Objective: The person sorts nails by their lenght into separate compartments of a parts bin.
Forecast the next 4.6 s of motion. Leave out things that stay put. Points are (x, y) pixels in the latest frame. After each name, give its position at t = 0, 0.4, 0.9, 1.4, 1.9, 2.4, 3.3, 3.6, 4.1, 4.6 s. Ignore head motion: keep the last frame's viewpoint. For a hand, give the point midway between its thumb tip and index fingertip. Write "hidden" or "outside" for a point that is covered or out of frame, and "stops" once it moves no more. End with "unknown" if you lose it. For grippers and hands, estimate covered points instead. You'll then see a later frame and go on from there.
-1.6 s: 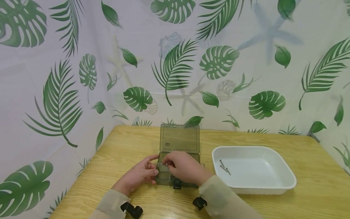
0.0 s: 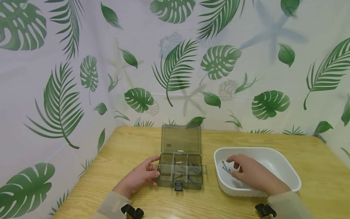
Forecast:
small dark metal nail: (230, 172) (230, 172) (232, 173) (233, 175) (233, 170) (221, 163) (178, 160) (169, 158) (165, 154) hidden
right hand: (229, 163) (231, 168) (232, 170) (235, 171) (233, 166) (220, 159) (183, 156) (176, 154) (175, 153) (188, 154)

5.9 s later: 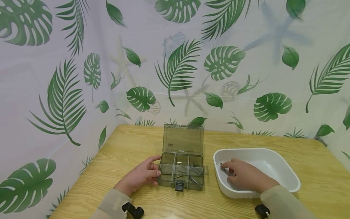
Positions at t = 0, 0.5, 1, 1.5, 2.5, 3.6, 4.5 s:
small dark metal nail: (225, 172) (226, 178) (226, 171) (222, 163) (182, 163) (171, 164) hidden
right hand: (225, 169) (229, 173) (228, 168) (223, 159) (189, 160) (179, 161) (209, 155)

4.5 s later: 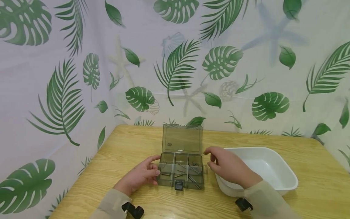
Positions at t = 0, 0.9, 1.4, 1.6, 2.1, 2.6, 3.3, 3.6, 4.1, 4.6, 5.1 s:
small dark metal nail: (222, 165) (222, 165) (226, 172) (225, 167) (193, 164) (176, 169) hidden hidden hidden hidden hidden
left hand: (167, 158) (168, 158) (168, 158) (168, 158) (168, 158) (168, 158) (165, 149) (166, 140) (168, 133) stops
right hand: (208, 154) (223, 164) (229, 168) (226, 163) (199, 159) (183, 164) (203, 146) (208, 142) (207, 136) stops

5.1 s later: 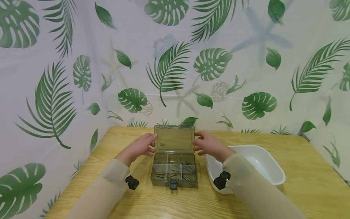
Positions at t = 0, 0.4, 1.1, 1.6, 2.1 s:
translucent gray parts bin with hinged lid: (174, 156) (174, 162) (173, 171) stops
left hand: (164, 133) (163, 142) (174, 169) (177, 169) (178, 166)
right hand: (197, 135) (197, 145) (184, 168) (180, 169) (178, 166)

